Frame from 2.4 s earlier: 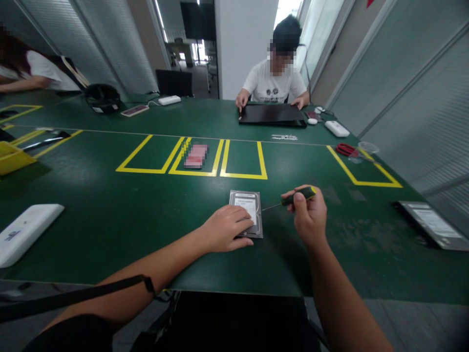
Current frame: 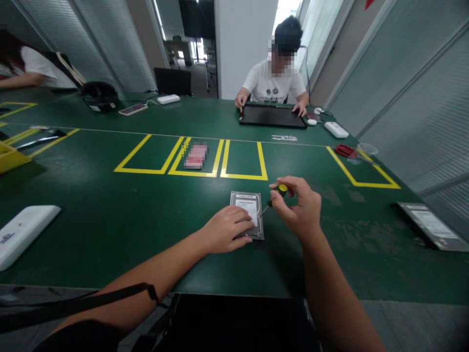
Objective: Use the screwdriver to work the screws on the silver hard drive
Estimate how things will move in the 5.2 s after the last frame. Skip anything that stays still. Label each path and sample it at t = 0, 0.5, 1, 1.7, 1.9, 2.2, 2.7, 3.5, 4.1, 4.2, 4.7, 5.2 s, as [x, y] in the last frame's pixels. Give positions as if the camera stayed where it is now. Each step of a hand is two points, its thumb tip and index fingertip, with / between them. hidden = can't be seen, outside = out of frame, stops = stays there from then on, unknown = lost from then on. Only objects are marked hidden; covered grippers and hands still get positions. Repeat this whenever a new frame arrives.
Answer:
right hand: [275, 192]/[276, 183] [273, 191]/[275, 182] [277, 191]/[277, 186] [276, 192]/[279, 186] [276, 192]/[279, 187] [283, 193]/[277, 185] [276, 192]/[277, 188] [270, 199]/[272, 193] stops

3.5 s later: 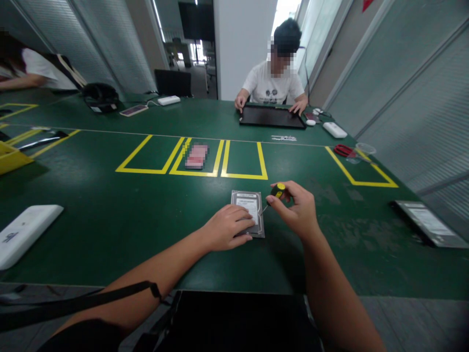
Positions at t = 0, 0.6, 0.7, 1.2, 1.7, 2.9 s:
black and yellow screwdriver: [275, 194] [275, 194] [275, 194] [275, 194] [275, 194] [282, 203]
right hand: [270, 197]/[273, 191] [269, 197]/[274, 192] [269, 197]/[274, 192] [269, 197]/[273, 192] [268, 198]/[271, 193] [289, 215]/[279, 208]

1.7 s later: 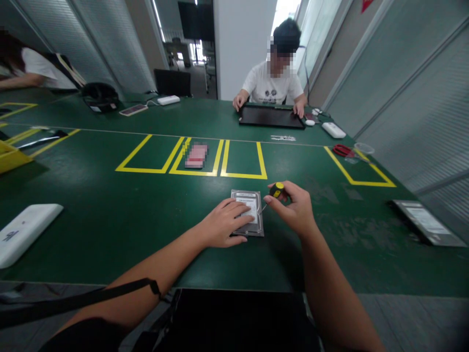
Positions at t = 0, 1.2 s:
black and yellow screwdriver: [274, 193] [282, 202]
right hand: [267, 197]/[271, 192] [288, 214]/[278, 207]

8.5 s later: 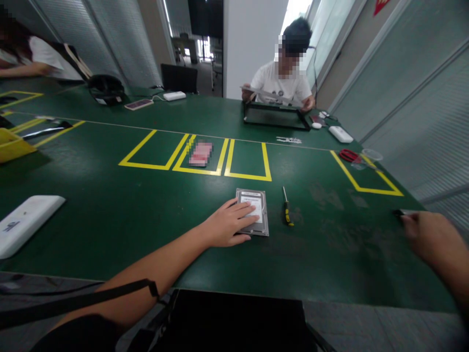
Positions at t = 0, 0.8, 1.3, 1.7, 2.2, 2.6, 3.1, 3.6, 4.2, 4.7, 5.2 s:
black and yellow screwdriver: [287, 209] [287, 209] [287, 209] [288, 208] [288, 208] [293, 205] [296, 201] [293, 200] [296, 196] [251, 206] [249, 208]
left hand: [248, 238]/[259, 219] [246, 215]/[245, 211] [243, 213]/[245, 211] [241, 214]/[244, 214] [240, 219]/[240, 219] [234, 230]/[235, 231] [234, 232]/[235, 232] [233, 233]/[234, 233] [233, 233]/[235, 233] [234, 232]/[233, 233] [233, 232]/[231, 231]
right hand: [390, 211]/[397, 220] [245, 205]/[248, 212] [248, 207]/[247, 214] [283, 209]/[283, 206] [285, 215]/[289, 207] [297, 210]/[299, 204] [300, 208]/[301, 201] [298, 207]/[298, 201] [310, 188]/[304, 188] [249, 202]/[250, 198] [245, 205]/[246, 201]

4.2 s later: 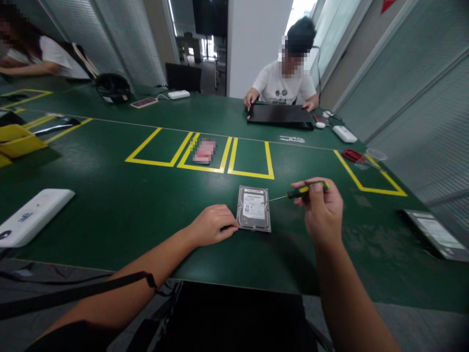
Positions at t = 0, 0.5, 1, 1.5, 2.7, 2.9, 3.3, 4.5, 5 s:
black and yellow screwdriver: [299, 192] [256, 200] [253, 202] [250, 203] [247, 201] [248, 201] [247, 204] stops
right hand: [313, 184]/[307, 185] [253, 196]/[254, 193] [249, 199]/[250, 196] [247, 200]/[247, 198] [246, 208]/[243, 189] [245, 206]/[245, 189] [241, 207]/[240, 193] [245, 210]/[246, 201] [251, 209]/[248, 199]

